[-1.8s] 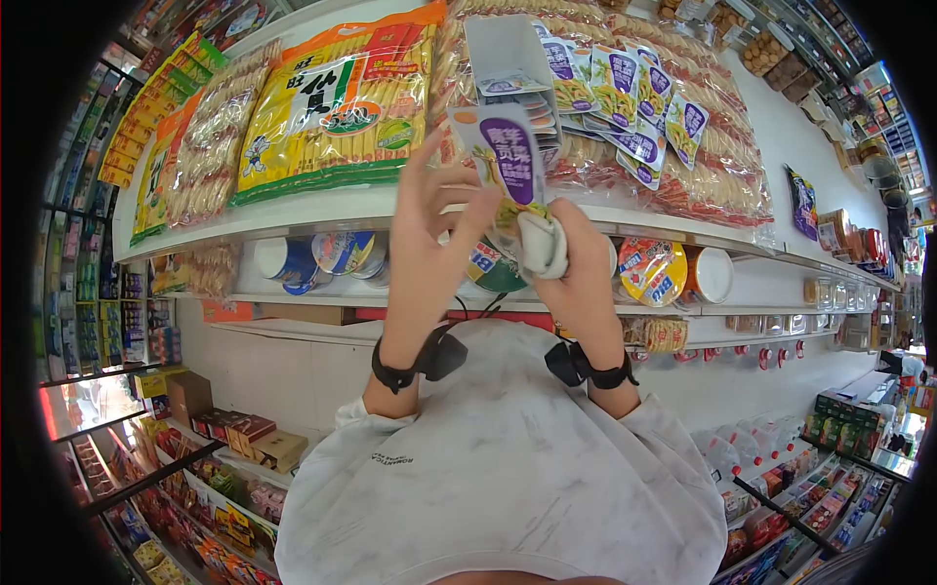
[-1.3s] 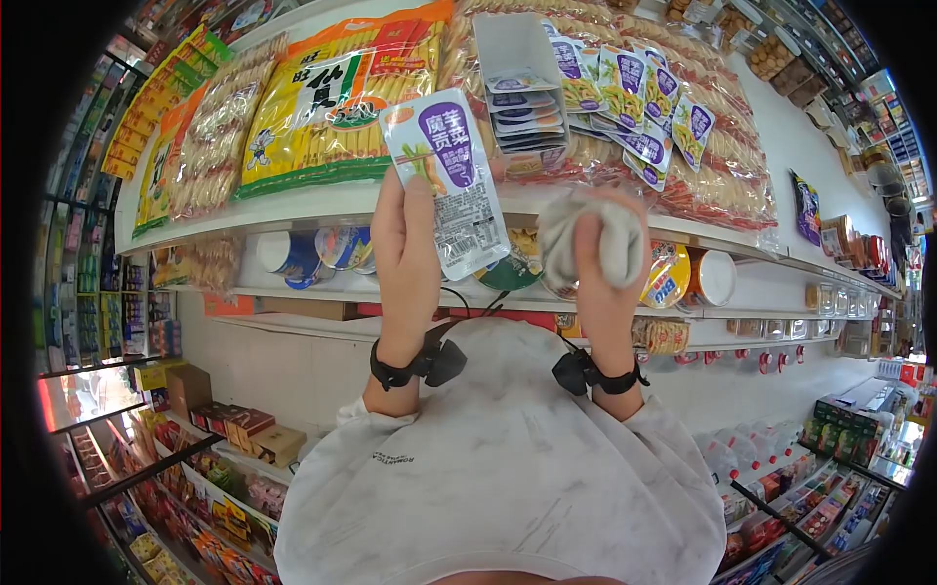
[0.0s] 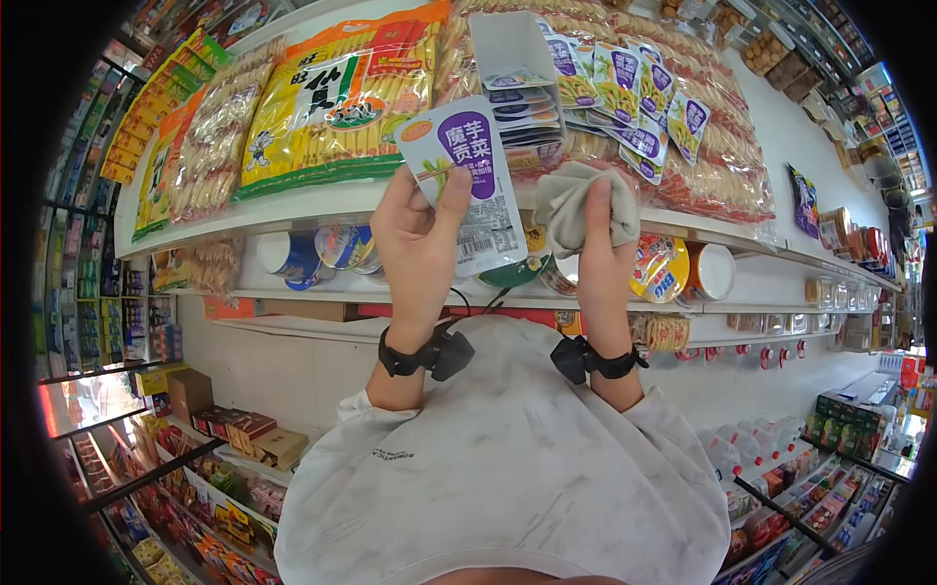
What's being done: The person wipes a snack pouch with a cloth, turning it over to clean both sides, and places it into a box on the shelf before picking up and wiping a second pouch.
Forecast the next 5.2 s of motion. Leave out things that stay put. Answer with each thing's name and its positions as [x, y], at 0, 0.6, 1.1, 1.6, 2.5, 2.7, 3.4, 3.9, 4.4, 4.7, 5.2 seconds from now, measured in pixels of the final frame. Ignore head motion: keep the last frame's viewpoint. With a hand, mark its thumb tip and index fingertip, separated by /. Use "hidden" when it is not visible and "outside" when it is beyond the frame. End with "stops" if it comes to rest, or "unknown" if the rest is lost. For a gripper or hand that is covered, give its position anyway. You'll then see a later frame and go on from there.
light gray cloth: [583, 208] [594, 233] [598, 226] [564, 243] [616, 217] [651, 212] [625, 234] [650, 137] [625, 124] [641, 153] [615, 170]
white and purple snack pouch: [466, 187] [539, 206] [559, 183] [491, 167] [513, 156] [559, 204] [576, 162] [613, 90] [622, 79] stops
left hand: [465, 177]/[456, 152] [529, 217]/[526, 206] [523, 204]/[504, 167] [525, 213]/[494, 152] [519, 196]/[515, 182] [558, 229]/[550, 220] [562, 229]/[560, 203] [508, 196]/[517, 184] [467, 182]/[480, 175] [454, 128]/[452, 107] [499, 66]/[490, 54]
right hand: [593, 183]/[587, 171] [558, 204]/[568, 210] [558, 204]/[568, 192] [522, 249]/[533, 164] [582, 205]/[585, 188] [617, 207]/[624, 184] [605, 224]/[613, 199] [625, 127]/[634, 122] [607, 130]/[643, 107] [628, 151]/[659, 134] [622, 167]/[626, 131]

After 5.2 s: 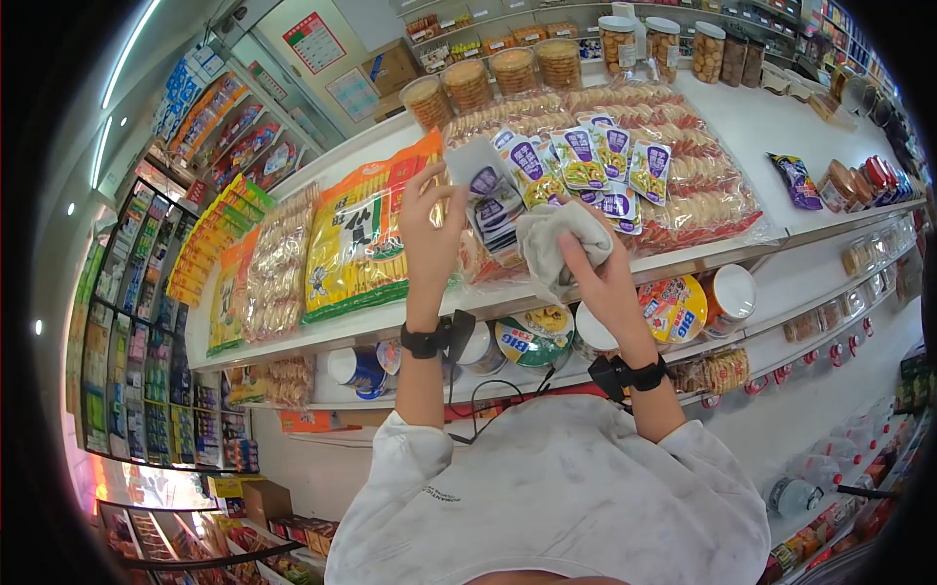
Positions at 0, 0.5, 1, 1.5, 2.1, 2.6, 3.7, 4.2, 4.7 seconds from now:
light gray cloth: [561, 241] [583, 226] [506, 283] [527, 305] [603, 263] [552, 267] [516, 303] [559, 264] [522, 283]
white and purple snack pouch: [485, 186] [530, 275] [468, 260] [463, 277] [550, 298] [530, 279] [467, 281] [483, 284] [489, 285]
left hand: [465, 193]/[457, 185] [502, 234]/[503, 245] [441, 239]/[457, 248] [410, 238]/[424, 233] [536, 268]/[504, 232] [553, 294]/[534, 245] [433, 264]/[457, 252] [445, 263]/[473, 244] [453, 266]/[478, 253]
right hand: [561, 238]/[562, 208] [584, 222]/[580, 204] [493, 306]/[493, 269] [497, 321]/[500, 296] [577, 253]/[579, 244] [547, 280]/[533, 223] [491, 318]/[494, 300] [605, 247]/[565, 233] [507, 294]/[509, 274]

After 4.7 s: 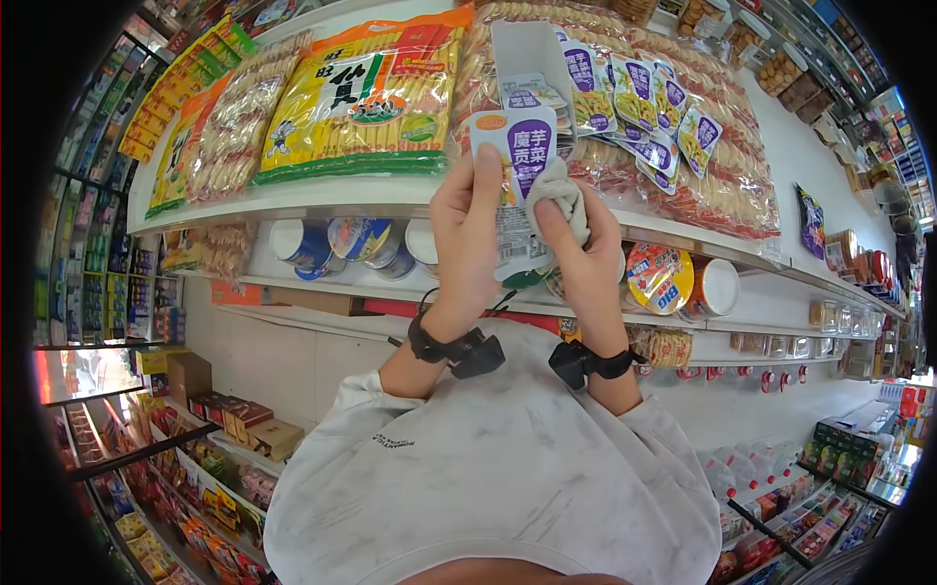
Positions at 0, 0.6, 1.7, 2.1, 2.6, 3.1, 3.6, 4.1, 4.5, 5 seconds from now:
light gray cloth: [558, 202] [575, 186] [568, 230] [614, 212] [636, 198] [595, 202] [593, 214] [605, 208] [648, 208] [598, 220]
white and purple snack pouch: [518, 190] [534, 127] [558, 137] [607, 159] [595, 186] [579, 150] [573, 134] [585, 152] [603, 202] [598, 166]
left hand: [482, 152]/[515, 146] [552, 181]/[552, 143] [548, 172]/[547, 150] [576, 201]/[562, 177] [579, 223]/[569, 205] [547, 184]/[531, 146] [564, 192]/[561, 139] [568, 197]/[561, 165] [564, 238]/[571, 213] [556, 187]/[536, 140]
right hand: [539, 209]/[541, 184] [566, 212]/[584, 158] [557, 226]/[557, 196] [609, 201]/[616, 176] [632, 181]/[637, 164] [576, 188]/[592, 163] [577, 213]/[591, 166] [597, 192]/[608, 170] [659, 189]/[664, 168] [586, 215]/[597, 175]

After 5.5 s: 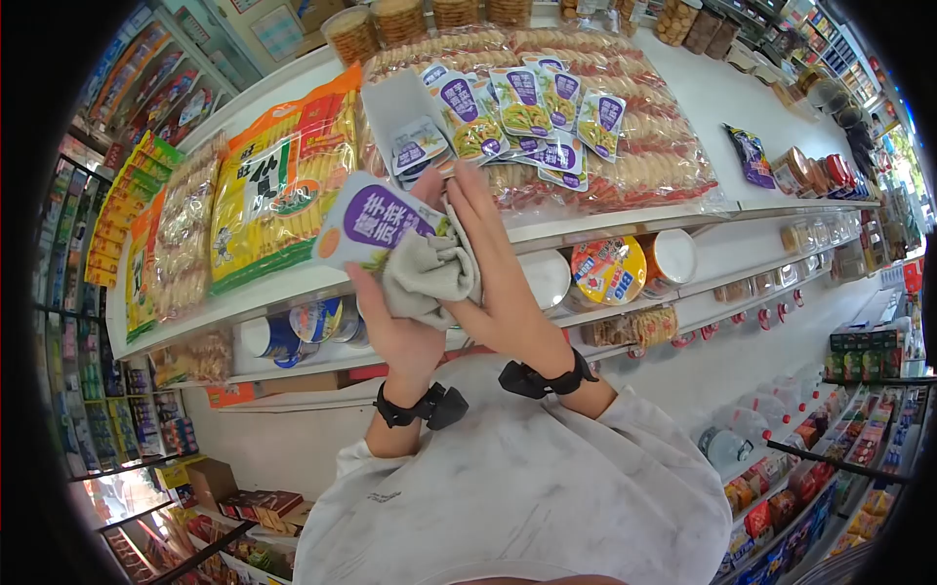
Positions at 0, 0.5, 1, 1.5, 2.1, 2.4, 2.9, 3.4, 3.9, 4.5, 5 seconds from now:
light gray cloth: [430, 275] [489, 256] [442, 265] [504, 208] [566, 158] [563, 161] [498, 261] [466, 296] [523, 277] [490, 270] [501, 263]
white and purple snack pouch: [381, 231] [388, 217] [439, 196] [497, 135] [556, 71] [574, 105] stops
left hand: [339, 262]/[403, 196] [402, 240]/[411, 223] [435, 260]/[398, 211] [488, 268]/[474, 208] [532, 180]/[518, 123] [531, 214]/[491, 143] [464, 252]/[438, 233] [460, 286]/[447, 253] [454, 289]/[448, 272] [417, 254]/[425, 254] [397, 258]/[398, 241]
right hand: [446, 276]/[460, 183] [490, 264]/[497, 218] [461, 287]/[455, 242] [520, 221]/[536, 195] [575, 177]/[583, 161] [580, 171]/[593, 152] [531, 290]/[531, 229] [514, 279]/[527, 250] [620, 213]/[629, 207] [577, 224]/[594, 209] [644, 209]/[650, 203]

